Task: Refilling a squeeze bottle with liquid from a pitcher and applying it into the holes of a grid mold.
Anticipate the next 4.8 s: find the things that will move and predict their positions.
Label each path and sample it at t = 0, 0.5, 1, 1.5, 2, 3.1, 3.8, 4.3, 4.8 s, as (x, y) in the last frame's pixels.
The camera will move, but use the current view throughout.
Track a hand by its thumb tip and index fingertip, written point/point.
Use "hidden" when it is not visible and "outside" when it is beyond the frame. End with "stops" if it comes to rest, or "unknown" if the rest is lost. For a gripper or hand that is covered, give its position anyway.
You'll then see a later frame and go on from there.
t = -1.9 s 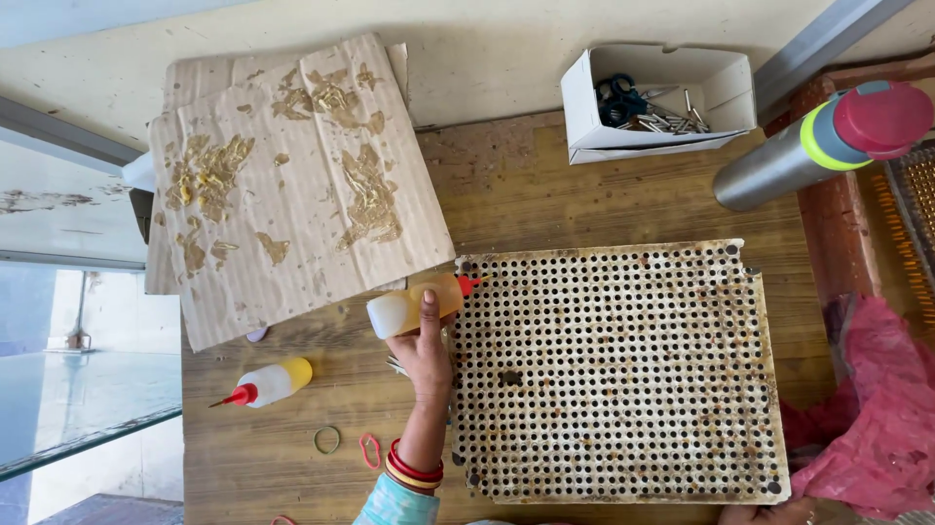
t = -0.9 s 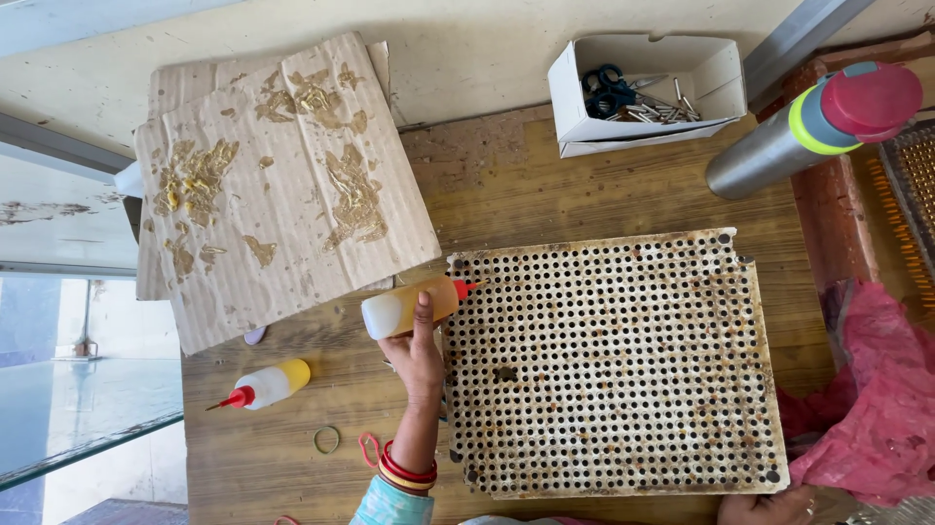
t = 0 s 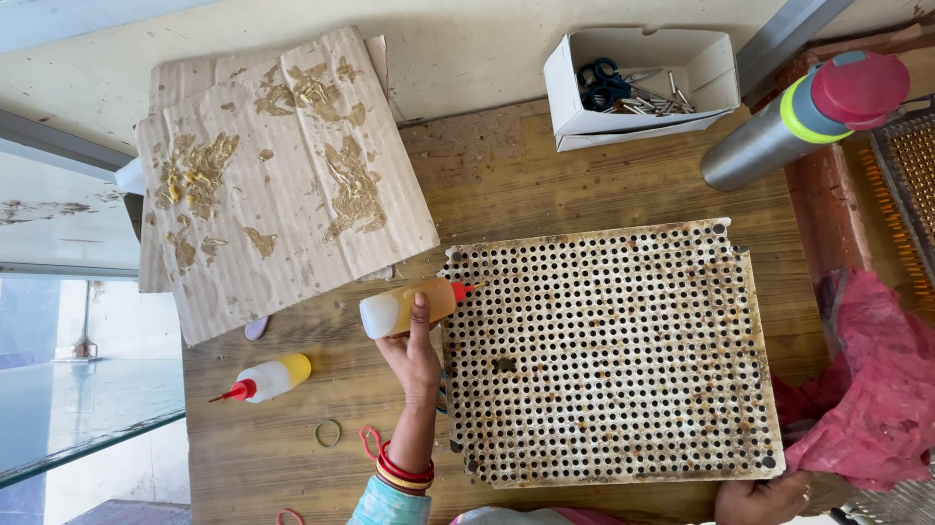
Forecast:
squeeze bottle of amber liquid with red nozzle: (412, 306) (411, 315) (413, 320) (413, 321) (411, 328) (412, 348) (412, 357) (412, 360) (414, 368)
left hand: (418, 300)/(410, 293) (419, 311)/(403, 302) (422, 314)/(405, 306) (423, 316)/(403, 308) (418, 322)/(408, 313) (422, 344)/(410, 334) (421, 353)/(410, 341) (424, 356)/(411, 345) (423, 364)/(410, 351)

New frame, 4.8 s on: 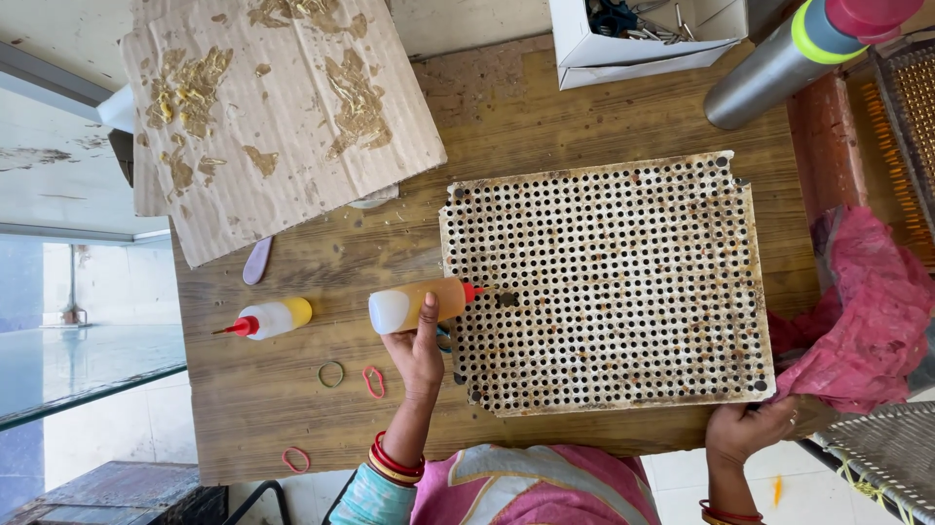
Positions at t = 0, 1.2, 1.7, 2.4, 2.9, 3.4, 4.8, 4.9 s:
squeeze bottle of amber liquid with red nozzle: (419, 305) (418, 323) (418, 326) (421, 332) (420, 339) (420, 346) (419, 358) (420, 359)
left hand: (429, 300)/(415, 290) (428, 319)/(418, 310) (429, 323)/(419, 313) (431, 329)/(417, 317) (428, 336)/(418, 324) (429, 344)/(417, 331) (431, 356)/(420, 344) (430, 358)/(420, 344)

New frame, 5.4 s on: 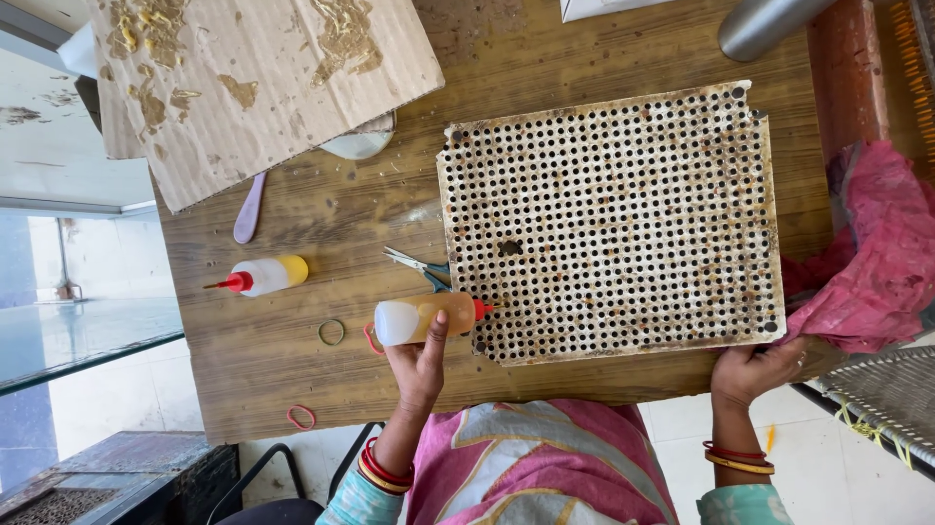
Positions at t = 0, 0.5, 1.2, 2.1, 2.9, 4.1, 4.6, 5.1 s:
squeeze bottle of amber liquid with red nozzle: (427, 318) (429, 322) (431, 321) (434, 331) (435, 338) (439, 343) (438, 344) (515, 363)
pink cloth rag: (875, 258) (875, 258) (875, 258) (875, 258) (875, 258) (875, 258) (887, 252) (715, 375)
left hand: (440, 317)/(426, 304) (438, 319)/(427, 307) (441, 320)/(431, 307) (445, 333)/(430, 315) (449, 340)/(436, 323) (453, 345)/(441, 329) (452, 347)/(438, 331) (517, 368)/(515, 346)
right hand: (754, 323)/(789, 326) (753, 322)/(786, 328) (756, 325)/(786, 329) (756, 319)/(784, 324) (752, 320)/(790, 323) (755, 322)/(809, 331) (781, 330)/(819, 331) (692, 407)/(703, 374)

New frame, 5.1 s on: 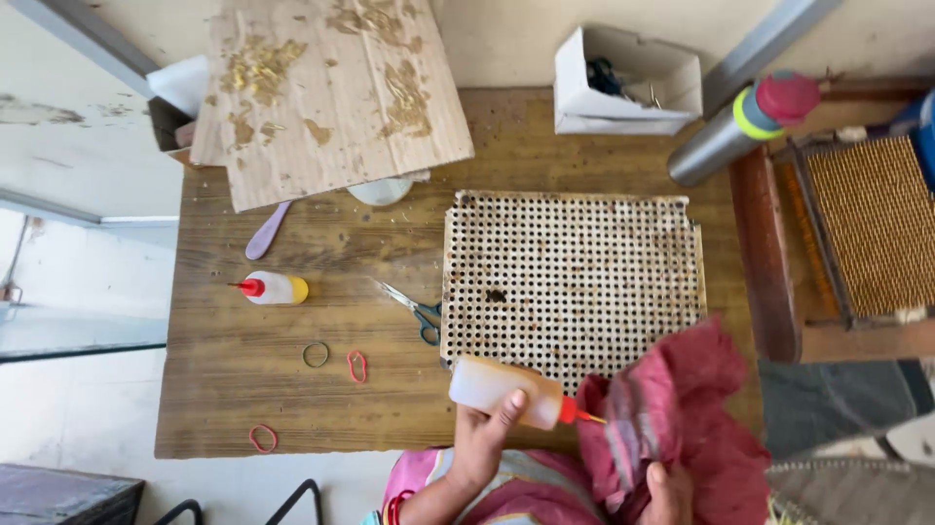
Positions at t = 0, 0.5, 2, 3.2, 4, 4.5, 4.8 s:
squeeze bottle of amber liquid with red nozzle: (510, 392) (524, 392) (455, 231) (441, 234) (435, 242) (442, 250) (453, 246)
pink cloth rag: (679, 430) (679, 373) (653, 310) stops
left hand: (513, 395)/(511, 379) (538, 393)/(547, 367) (469, 216)/(453, 220) (448, 218)/(442, 219) (440, 225)/(434, 225) (448, 234)/(441, 236) (467, 232)/(454, 235)
right hand: (656, 469)/(668, 439) (614, 398)/(624, 361) (608, 336)/(616, 316) (608, 340)/(616, 316) (611, 340)/(618, 318) (610, 335)/(616, 315) (611, 333)/(617, 312)

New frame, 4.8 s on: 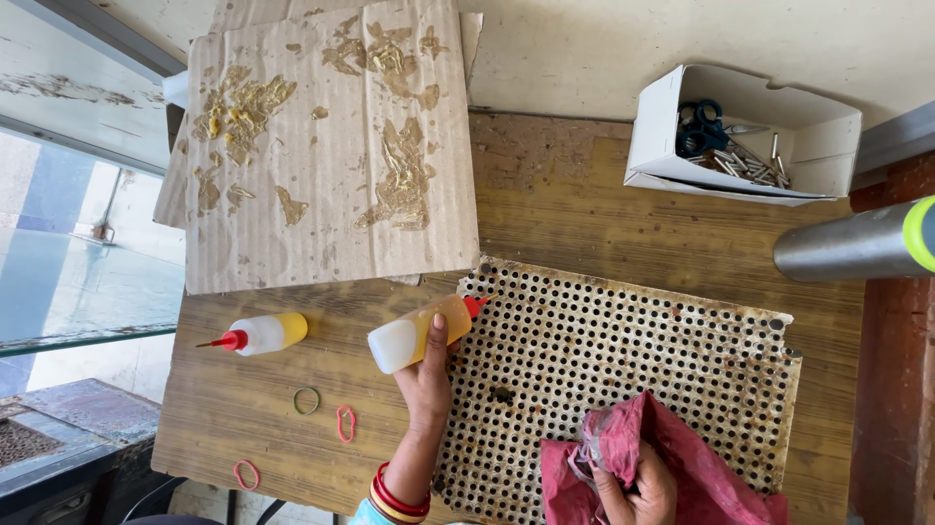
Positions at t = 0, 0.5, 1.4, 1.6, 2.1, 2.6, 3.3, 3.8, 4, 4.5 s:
squeeze bottle of amber liquid with red nozzle: (422, 332) (424, 330) (416, 347) (415, 351) (413, 361) (416, 361) (414, 372) (410, 384) stops
pink cloth rag: (654, 464) (654, 465) (656, 469) (657, 471) (658, 475) (659, 478) stops
left hand: (437, 323)/(430, 313) (438, 321)/(428, 311) (432, 337)/(425, 326) (430, 344)/(421, 330) (429, 351)/(422, 335) (430, 354)/(424, 339) (427, 365)/(423, 349) (422, 376)/(421, 360) stops

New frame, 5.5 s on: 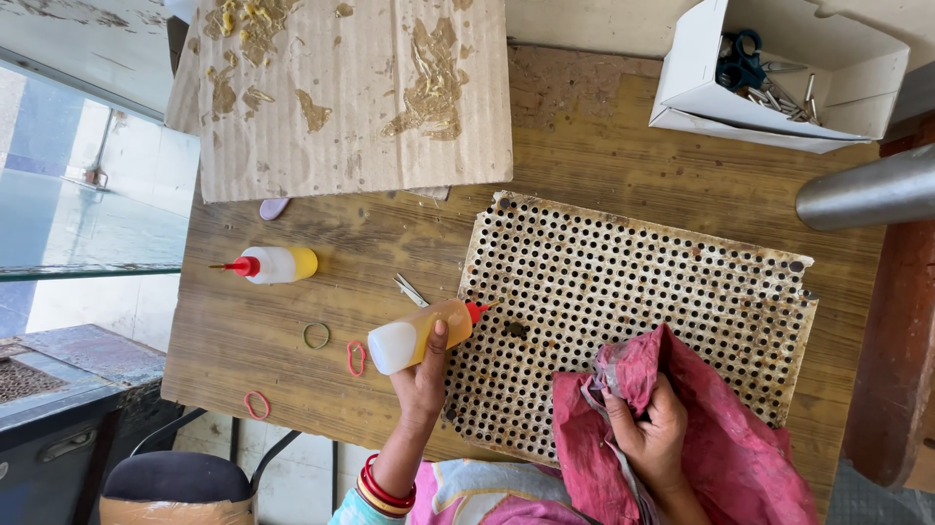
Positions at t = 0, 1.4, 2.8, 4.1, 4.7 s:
squeeze bottle of amber liquid with red nozzle: (422, 334) (414, 355) (409, 378) (402, 399) (404, 403)
pink cloth rag: (673, 421) (670, 425) (665, 434) stops
left hand: (437, 326)/(434, 313) (428, 346)/(426, 331) (424, 369)/(426, 351) (420, 391)/(421, 368) (423, 394)/(421, 371)

